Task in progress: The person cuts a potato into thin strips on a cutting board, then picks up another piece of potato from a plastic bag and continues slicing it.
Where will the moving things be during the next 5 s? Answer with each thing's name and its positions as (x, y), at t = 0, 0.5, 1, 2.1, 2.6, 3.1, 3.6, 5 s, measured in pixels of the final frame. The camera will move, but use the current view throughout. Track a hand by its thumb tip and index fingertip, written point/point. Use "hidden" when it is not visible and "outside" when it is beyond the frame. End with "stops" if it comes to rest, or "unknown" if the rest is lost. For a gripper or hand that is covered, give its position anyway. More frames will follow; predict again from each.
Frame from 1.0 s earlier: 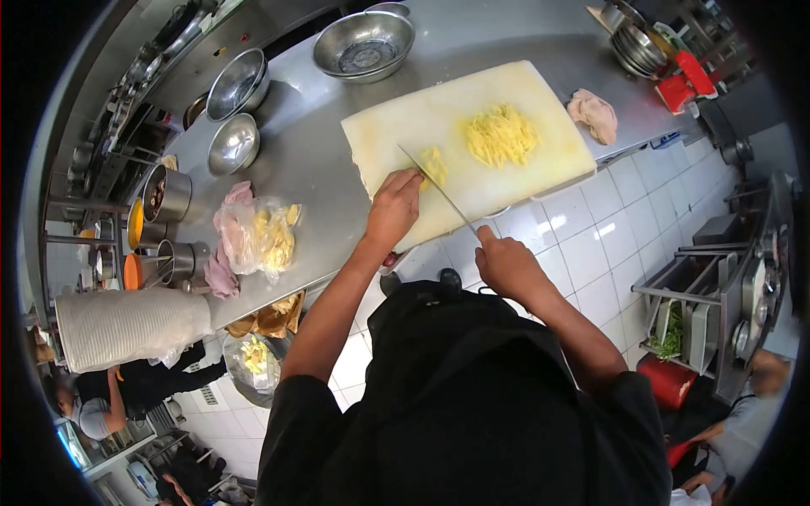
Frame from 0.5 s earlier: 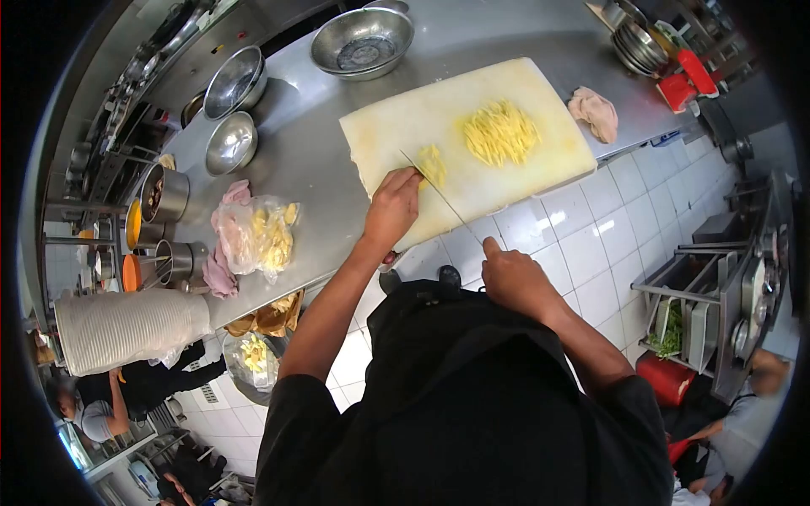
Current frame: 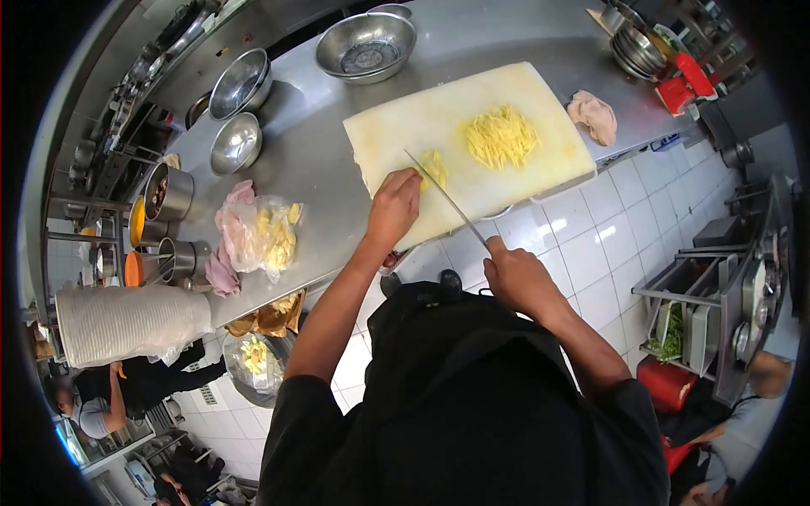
long knife with orange handle: (473, 229) (467, 227) (476, 233) (468, 236) (473, 234) (429, 184) (417, 169) (413, 178)
right hand: (489, 263)/(497, 253) (482, 262)/(490, 255) (489, 266)/(498, 257) (481, 267)/(489, 262) (483, 259)/(493, 255) (436, 208)/(445, 204) (421, 188)/(430, 184) (419, 199)/(428, 195)

